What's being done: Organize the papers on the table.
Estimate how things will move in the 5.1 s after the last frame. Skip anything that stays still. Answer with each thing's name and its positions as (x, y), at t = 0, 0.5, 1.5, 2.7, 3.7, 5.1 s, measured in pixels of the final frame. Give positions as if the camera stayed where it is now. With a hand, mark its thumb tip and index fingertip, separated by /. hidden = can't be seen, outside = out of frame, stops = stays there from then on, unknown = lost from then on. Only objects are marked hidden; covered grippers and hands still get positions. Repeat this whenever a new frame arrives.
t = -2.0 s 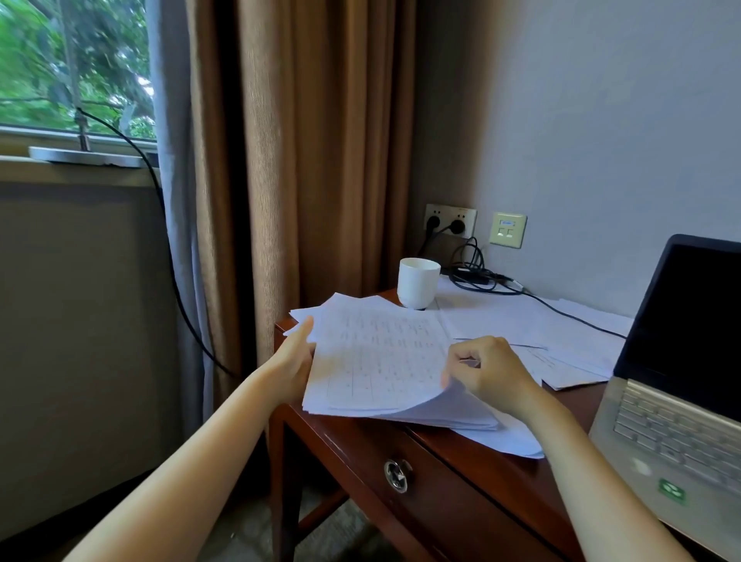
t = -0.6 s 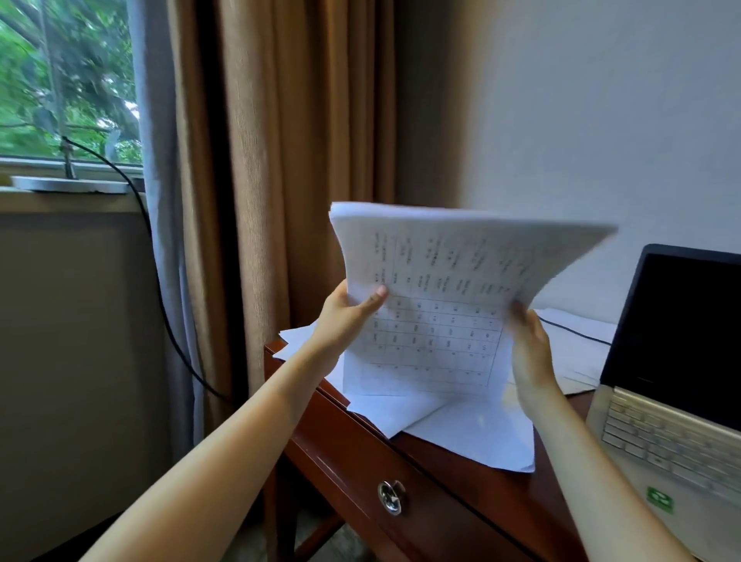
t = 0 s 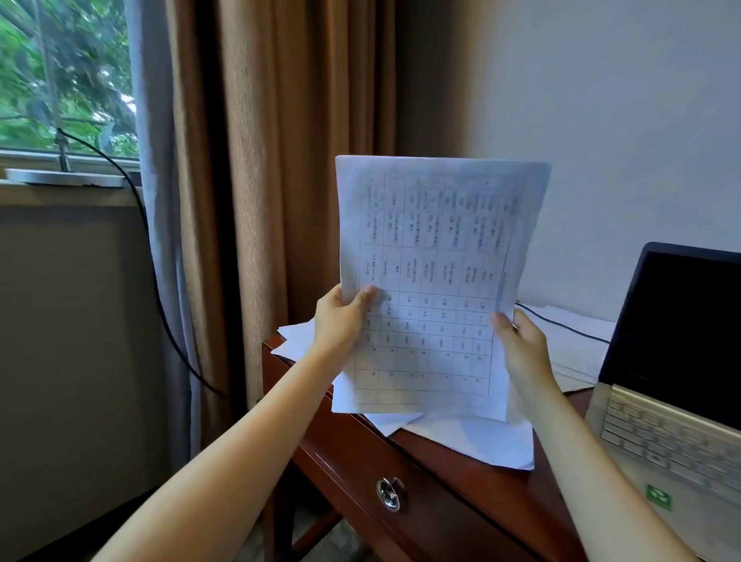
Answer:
stack of white printed papers: (433, 287) (405, 287) (485, 323) (496, 319) (416, 377) (436, 314)
white paper with dark stripe: (384, 421) (384, 421) (384, 421) (340, 264) (391, 360) hidden
left hand: (372, 280)/(370, 280) (351, 296)/(352, 289) (396, 439)/(420, 393) (295, 304)/(306, 301) (400, 384)/(430, 372) (339, 345)/(330, 321)
right hand: (491, 311)/(482, 312) (483, 329)/(486, 319) (503, 363)/(503, 356) (522, 363)/(526, 358) (469, 338)/(453, 356) (504, 331)/(503, 327)

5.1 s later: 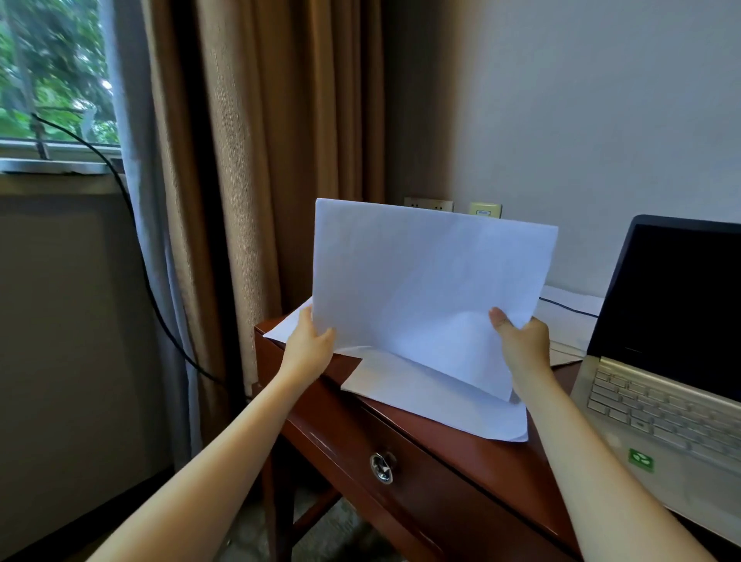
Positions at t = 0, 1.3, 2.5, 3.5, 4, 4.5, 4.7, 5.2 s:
stack of white printed papers: (426, 292) (480, 296) (399, 345) (363, 341) (382, 295) (445, 260) (444, 266) (419, 309)
white paper sheet: (434, 396) (372, 368) (250, 399) (215, 314) (237, 236) (305, 205) (306, 203) hidden
left hand: (330, 326)/(321, 303) (323, 335)/(337, 338) (358, 394)/(364, 367) (320, 373)/(318, 351) (325, 325)/(320, 317) (319, 280)/(320, 274) (322, 286)/(323, 279) (316, 298)/(322, 306)
right hand: (493, 307)/(492, 304) (513, 325)/(517, 332) (395, 380)/(384, 369) (339, 398)/(335, 406) (444, 348)/(447, 335) (524, 299)/(527, 284) (518, 296)/(528, 284) (490, 336)/(493, 318)

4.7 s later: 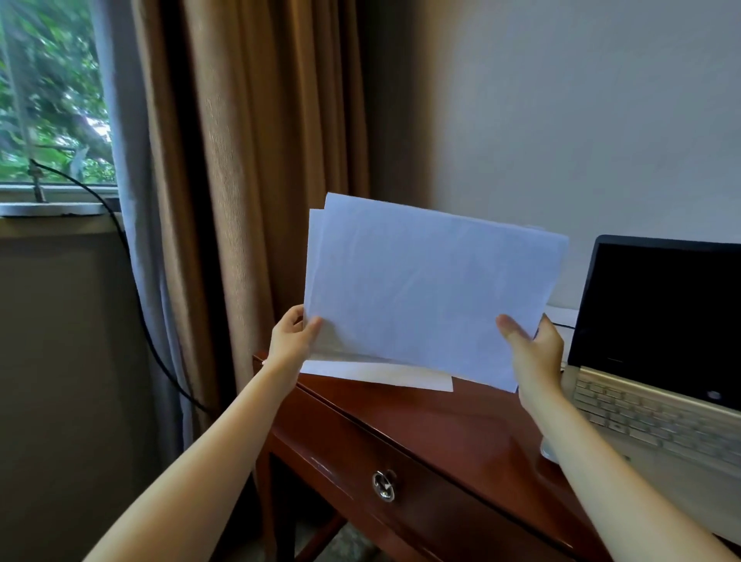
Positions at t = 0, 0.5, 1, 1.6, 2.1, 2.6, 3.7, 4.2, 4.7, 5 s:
stack of white printed papers: (431, 290) (411, 330) (407, 366) (393, 363) (399, 351) (402, 343) (427, 336) (404, 308) (411, 351) (417, 317)
white paper sheet: (376, 372) (376, 372) (299, 344) hidden hidden hidden hidden hidden hidden hidden
left hand: (319, 313)/(320, 307) (313, 325)/(319, 332) (278, 353)/(265, 351) (262, 311)/(279, 301) (400, 366)/(417, 355) (431, 371)/(456, 351) (353, 345)/(323, 327) (313, 319)/(287, 306) (320, 318)/(317, 331) (318, 312)/(312, 327)
right hand: (499, 314)/(508, 303) (477, 352)/(479, 335) (480, 379)/(475, 373) (483, 382)/(481, 377) (467, 380)/(463, 372) (471, 374)/(461, 369) (498, 368)/(495, 355) (482, 342)/(477, 314) (505, 343)/(503, 341) (495, 335)/(493, 323)

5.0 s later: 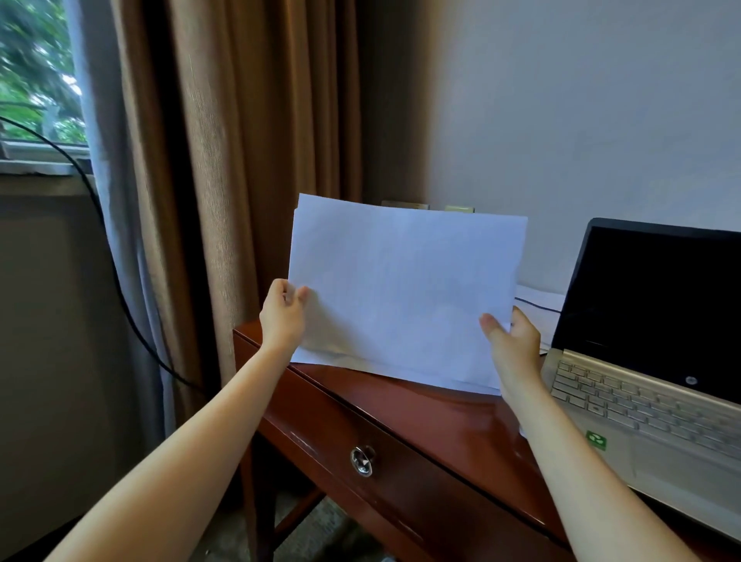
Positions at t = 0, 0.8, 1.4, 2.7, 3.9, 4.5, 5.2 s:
stack of white printed papers: (403, 294) (393, 290) (355, 350) (289, 315) (306, 308) (335, 318) (323, 318)
bunch of white papers: (487, 318) (487, 318) (487, 318) (430, 309) (426, 278) (456, 258) (412, 289)
left hand: (300, 286)/(294, 301) (308, 293)/(300, 287) (345, 332)/(330, 316) (382, 350)/(397, 330) (397, 363)/(415, 329) (433, 372)/(424, 343) (346, 302)/(366, 323)
right hand: (481, 315)/(480, 303) (477, 303)/(467, 297) (402, 379)/(392, 356) (405, 344)/(396, 338) (461, 296)/(457, 295) (498, 261)/(494, 270) (462, 338)/(445, 318)

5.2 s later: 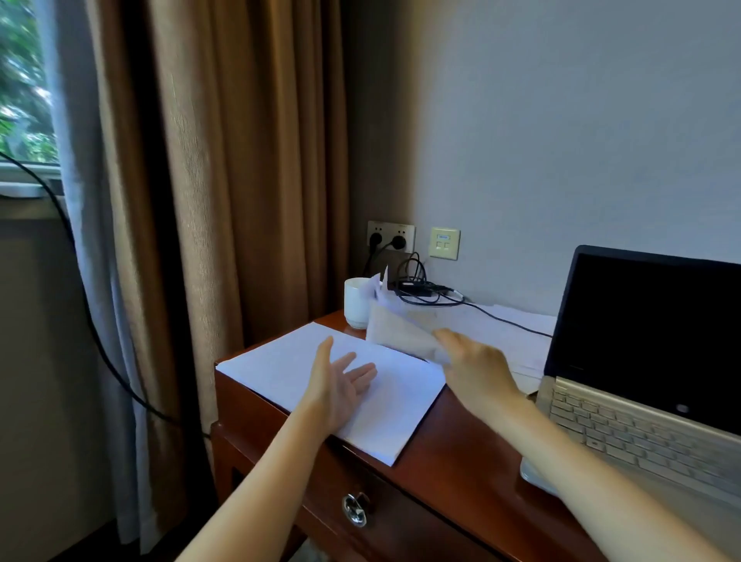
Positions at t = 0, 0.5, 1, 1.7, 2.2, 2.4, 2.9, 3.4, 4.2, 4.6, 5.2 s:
bunch of white papers: (408, 327) (409, 366) (424, 372) (418, 386) (425, 385) (424, 374) (436, 318) (428, 290) (391, 265) (428, 286) (393, 325)
left hand: (335, 334)/(356, 353) (362, 393)/(369, 378) (377, 377)/(382, 376) (365, 343)/(379, 361) (373, 377)/(378, 366) (379, 349)/(389, 327) (375, 302)/(380, 283) (383, 285)/(367, 263) (345, 299)/(338, 293) (311, 304)/(304, 297) (291, 313)/(295, 320)
right hand: (456, 371)/(439, 349) (425, 430)/(396, 408) (391, 391)/(412, 358) (363, 380)/(359, 379) (465, 377)/(489, 370) (454, 362)/(479, 369) (485, 333)/(486, 319) (485, 313)/(486, 307) (459, 338)/(471, 334) (500, 322)/(501, 322) (474, 328)/(462, 327)

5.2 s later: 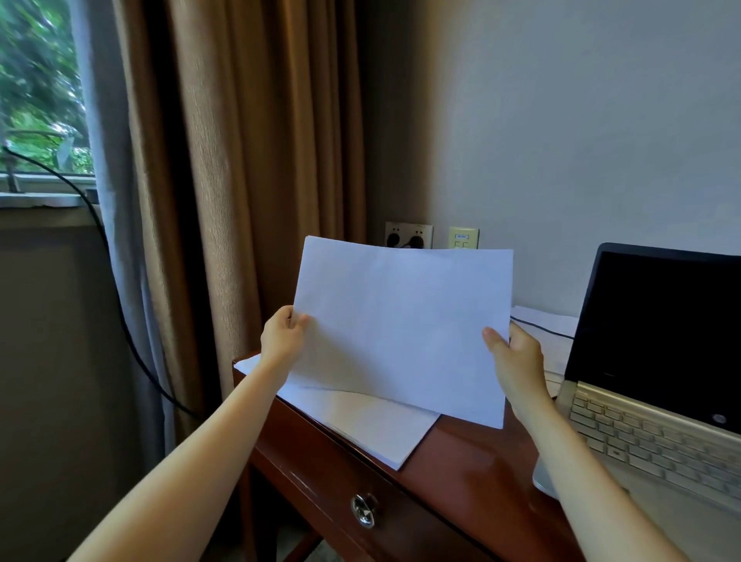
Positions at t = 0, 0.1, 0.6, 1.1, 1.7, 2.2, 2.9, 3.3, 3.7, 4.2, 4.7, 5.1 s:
bunch of white papers: (403, 327) (405, 331) (365, 371) (357, 385) (344, 372) stops
white paper sheets: (511, 359) (511, 359) (511, 359) (511, 359) (511, 359) (507, 327) (475, 333) (458, 325) stops
left hand: (303, 314)/(307, 321) (301, 309)/(299, 300) (327, 348)/(331, 327) (341, 367)/(347, 355) (416, 358)/(427, 343) (437, 358)/(450, 341) (438, 342)/(445, 338) (439, 361)/(448, 345) (439, 365)/(447, 337) (466, 368)/(481, 353) (467, 357)/(479, 350) (466, 354)/(485, 344)
right hand: (487, 329)/(475, 329) (486, 336)/(475, 333) (423, 395)/(418, 375) (424, 402)/(440, 371) (463, 384)/(456, 393) (487, 368)/(476, 363) (470, 350)/(463, 353) (480, 350)/(467, 342) (470, 356)/(494, 330) (471, 355)/(476, 325) (482, 337)/(502, 324) (474, 347)/(489, 332)

